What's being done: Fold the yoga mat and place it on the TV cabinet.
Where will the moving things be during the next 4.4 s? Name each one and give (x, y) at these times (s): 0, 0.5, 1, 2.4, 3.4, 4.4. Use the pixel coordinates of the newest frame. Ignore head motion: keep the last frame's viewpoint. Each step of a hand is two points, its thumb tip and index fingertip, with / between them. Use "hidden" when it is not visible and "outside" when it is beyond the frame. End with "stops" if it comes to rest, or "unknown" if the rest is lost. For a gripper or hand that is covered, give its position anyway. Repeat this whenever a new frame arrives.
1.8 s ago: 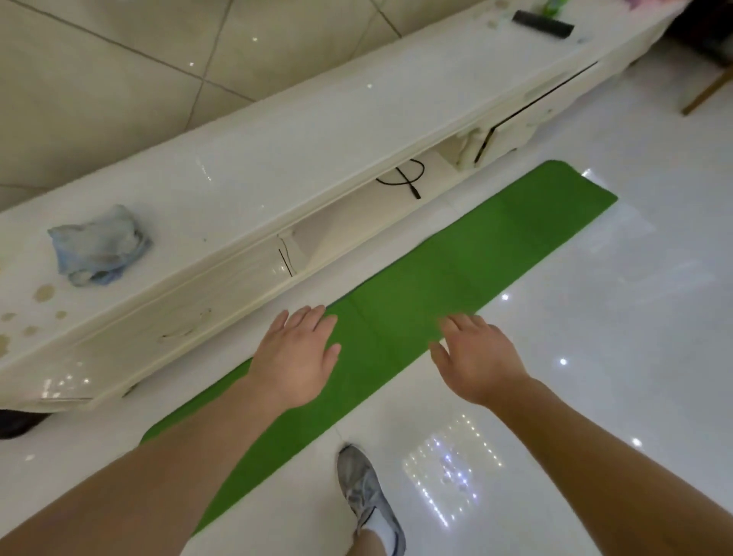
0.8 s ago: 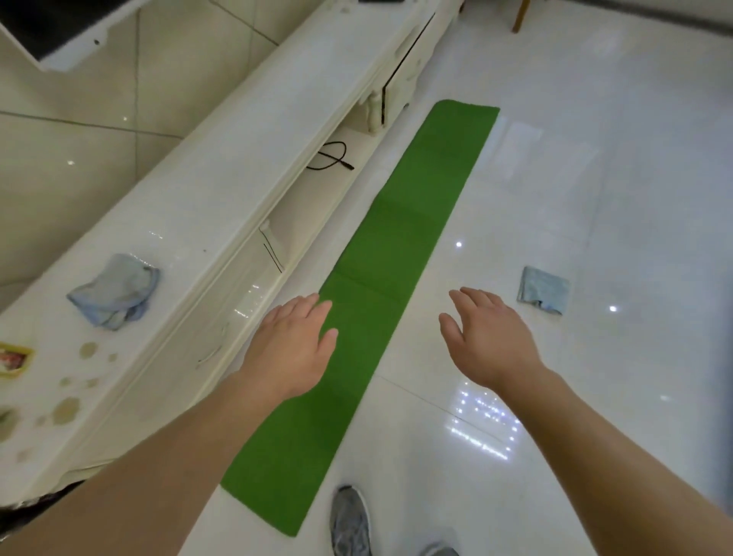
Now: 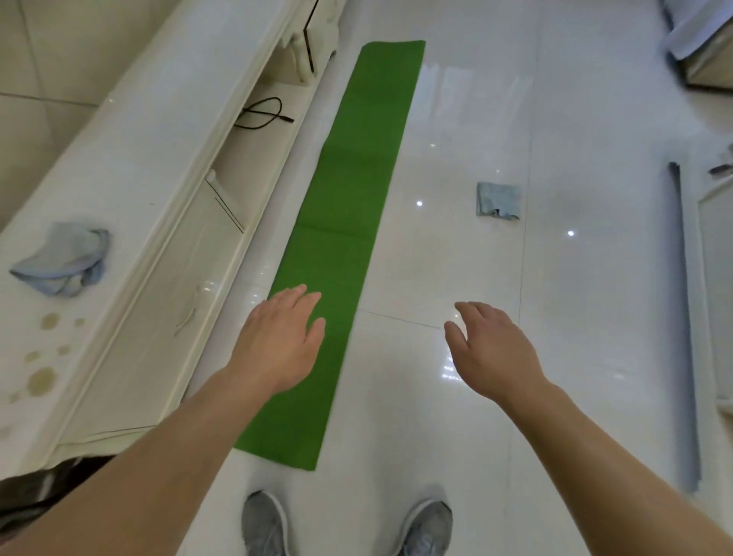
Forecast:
green yoga mat: (341, 218) (341, 218) (341, 218) (344, 269) (360, 265) (363, 273)
left hand: (321, 317)/(318, 286) (242, 337)/(246, 313) (267, 347)/(267, 328) (267, 329)/(270, 303) (279, 329)/(274, 314) (280, 329)/(273, 325)
right hand: (454, 320)/(458, 302) (359, 350)/(372, 340) (337, 356)/(348, 343) (341, 345)/(346, 320) (364, 344)/(366, 326) (372, 339)/(374, 337)

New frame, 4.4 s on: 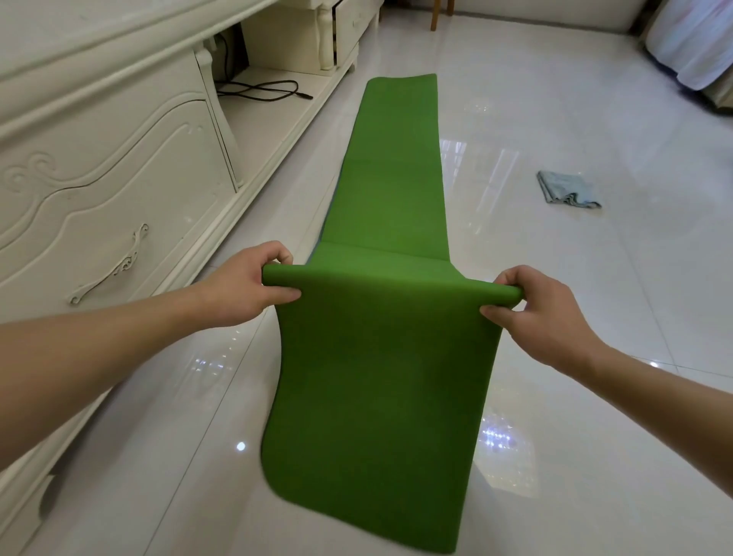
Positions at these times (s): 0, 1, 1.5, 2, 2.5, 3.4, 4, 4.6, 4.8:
green yoga mat: (387, 292) (378, 301) (377, 296) (377, 290) (378, 293) (366, 329) (375, 294) (372, 278) (370, 285)
left hand: (295, 294)/(284, 279) (296, 275)/(285, 263) (306, 301)/(291, 261) (309, 305)/(289, 257) (307, 303)/(288, 255) (284, 312)/(270, 255) (289, 314)/(276, 254) (296, 300)/(282, 241) (290, 322)/(278, 248)
right hand: (485, 308)/(495, 298) (455, 333)/(472, 278) (456, 303)/(472, 265) (449, 288)/(469, 251) (451, 312)/(472, 248) (454, 317)/(464, 251) (451, 279)/(483, 222) (443, 315)/(467, 250) (440, 317)/(461, 253)

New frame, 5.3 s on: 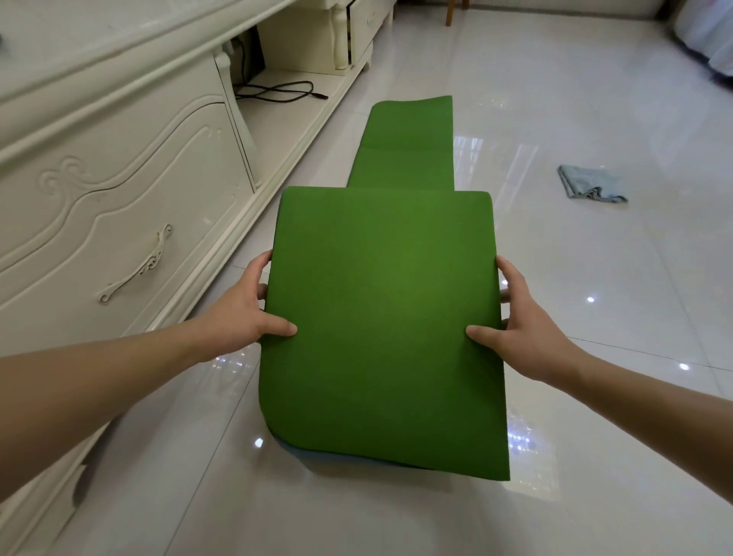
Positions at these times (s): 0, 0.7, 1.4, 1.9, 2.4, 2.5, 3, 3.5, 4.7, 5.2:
green yoga mat: (387, 304) (385, 316) (396, 301) (397, 288) (397, 290) (396, 294) (393, 339) (391, 351) (393, 334) (388, 369)
left hand: (295, 330)/(284, 251) (294, 338)/(285, 265) (318, 352)/(311, 285) (321, 345)/(323, 308) (324, 348)/(325, 314) (325, 356)/(324, 320) (310, 417)/(311, 372) (311, 406)/(307, 354) (339, 330)/(331, 296) (326, 385)/(318, 341)
right hand: (471, 325)/(492, 253) (468, 331)/(485, 263) (461, 357)/(476, 295) (454, 354)/(467, 308) (456, 356)/(471, 313) (458, 363)/(472, 319) (461, 427)/(476, 372) (456, 412)/(475, 357) (443, 344)/(461, 308) (448, 401)/(464, 355)

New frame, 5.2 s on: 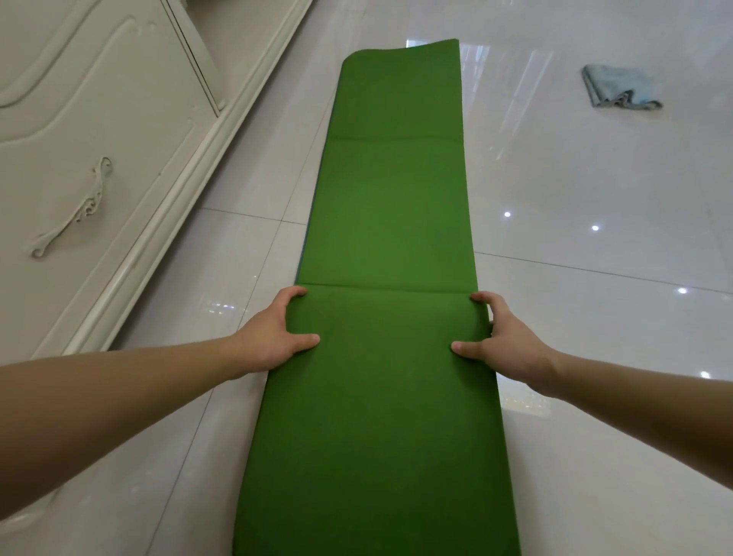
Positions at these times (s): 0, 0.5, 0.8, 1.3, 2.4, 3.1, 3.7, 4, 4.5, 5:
green yoga mat: (385, 315) (384, 324) (382, 321) (381, 321) (381, 334) (378, 349) (376, 341) (377, 340) (379, 356) (375, 351)
left hand: (318, 336)/(307, 288) (312, 342)/(303, 295) (308, 335)/(301, 277) (280, 308)/(284, 233) (273, 286)/(266, 233) (269, 277)/(258, 228) (289, 303)/(268, 241) (289, 300)/(269, 241) (281, 311)/(272, 256) (279, 303)/(260, 253)
right hand: (452, 346)/(469, 296) (458, 349)/(471, 293) (461, 344)/(473, 279) (479, 315)/(487, 222) (495, 292)/(503, 237) (490, 282)/(491, 226) (466, 308)/(478, 234) (466, 300)/(478, 234) (475, 311)/(482, 254) (464, 291)/(471, 231)

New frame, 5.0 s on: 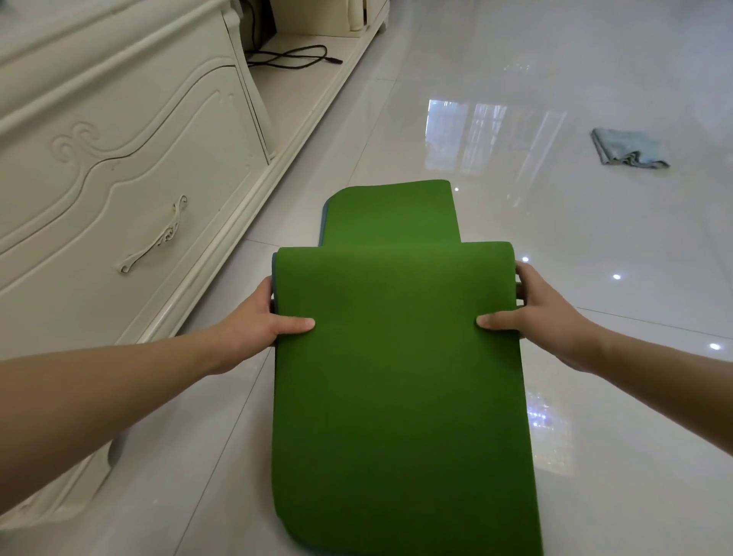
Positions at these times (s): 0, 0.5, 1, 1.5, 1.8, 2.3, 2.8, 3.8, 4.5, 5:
green yoga mat: (399, 373) (401, 365) (399, 370) (392, 408) (392, 393) (393, 327) (395, 320) (390, 368) (389, 361) (389, 360)
left hand: (316, 323)/(300, 280) (323, 335)/(303, 282) (322, 333)/(303, 279) (307, 348)/(298, 303) (305, 330)/(294, 283) (312, 322)/(287, 256) (321, 305)/(294, 251) (320, 360)/(303, 302) (321, 362)/(302, 308) (321, 358)/(301, 290)
right hand: (481, 321)/(488, 268) (477, 304)/(489, 256) (476, 343)/(488, 273) (478, 365)/(481, 306) (476, 340)/(485, 273) (471, 281)/(495, 216) (472, 332)/(487, 257) (462, 368)/(474, 299) (457, 366)/(464, 299) (455, 363)/(481, 289)

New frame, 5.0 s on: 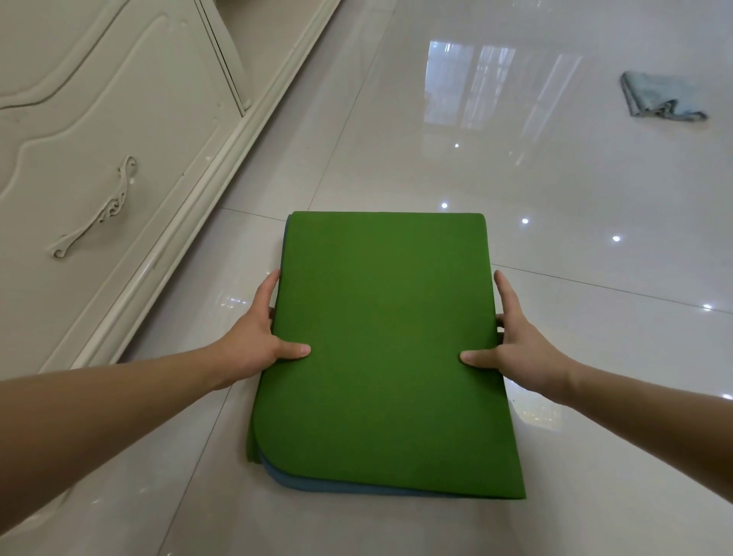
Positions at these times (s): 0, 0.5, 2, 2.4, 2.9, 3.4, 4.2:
left hand: (309, 350)/(284, 270) (310, 348)/(298, 277) unknown
right hand: (461, 355)/(494, 269) (460, 355)/(478, 277) unknown

